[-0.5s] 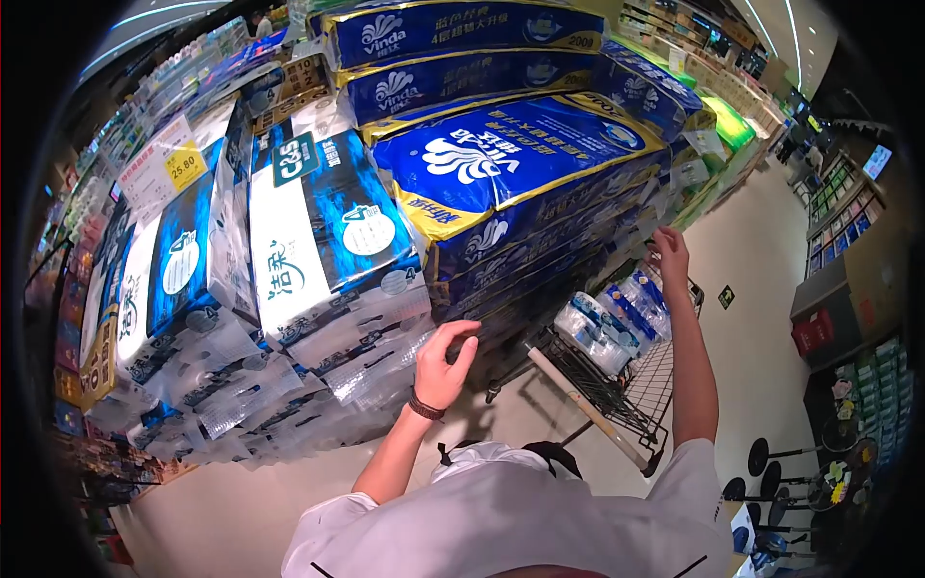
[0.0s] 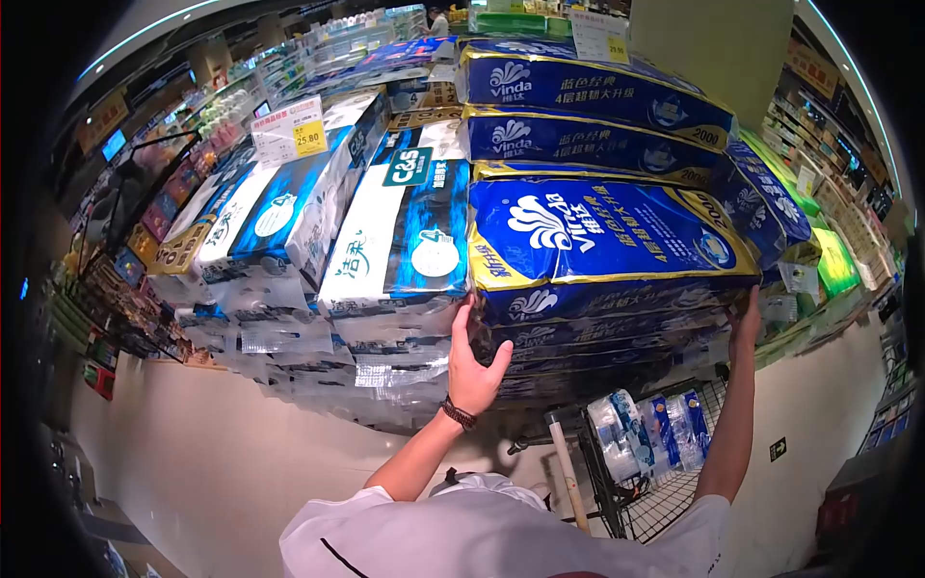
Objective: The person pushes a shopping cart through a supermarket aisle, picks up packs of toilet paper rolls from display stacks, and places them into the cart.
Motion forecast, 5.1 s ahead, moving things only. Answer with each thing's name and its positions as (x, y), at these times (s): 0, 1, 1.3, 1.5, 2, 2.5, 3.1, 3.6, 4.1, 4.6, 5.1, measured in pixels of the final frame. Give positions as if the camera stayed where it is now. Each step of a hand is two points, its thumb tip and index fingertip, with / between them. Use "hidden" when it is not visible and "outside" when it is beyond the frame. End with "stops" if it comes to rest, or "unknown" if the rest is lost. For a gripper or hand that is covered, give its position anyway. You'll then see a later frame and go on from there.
blue and gold Vinda toilet paper pack: (610, 243) (629, 270) (630, 267) (631, 270) (657, 347) (704, 419) (681, 445) (677, 451) (638, 470) (635, 471) (720, 408)
left hand: (507, 343)/(471, 299) (524, 312)/(483, 259) (511, 336)/(522, 271) (493, 335)/(519, 282) (484, 333)/(502, 292) (584, 415)/(610, 366) (613, 411)/(632, 356) (623, 362)/(617, 350) (592, 362)/(588, 369) (563, 425)/(557, 391) (699, 270)/(735, 259)
right hand: (756, 286)/(746, 284) (769, 316)/(751, 303) (763, 305)/(747, 297) (765, 323)/(753, 309) (749, 483)/(769, 452) (781, 549)/(795, 530) (734, 532)/(733, 518) (768, 484)/(745, 479) (727, 490)/(705, 488) (718, 504)/(701, 498) (736, 513)/(727, 488)

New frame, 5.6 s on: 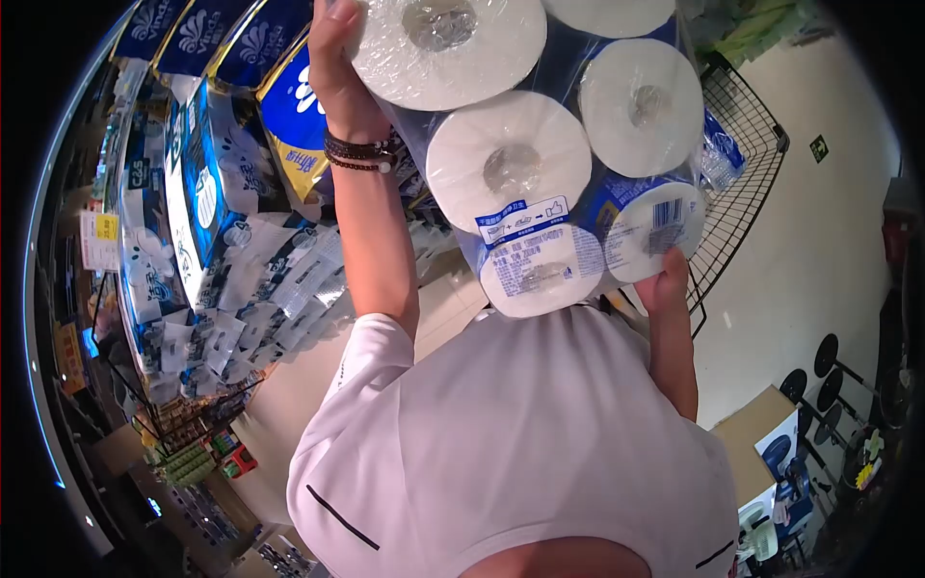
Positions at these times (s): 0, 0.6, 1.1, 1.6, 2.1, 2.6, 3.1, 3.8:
blue and gold Vinda toilet paper pack: (542, 94) (516, 88) (523, 91) (525, 89) (589, 53) hidden (718, 90) (743, 106)
left hand: (322, 7)/outside outside outside outside (391, 37)/outside unknown

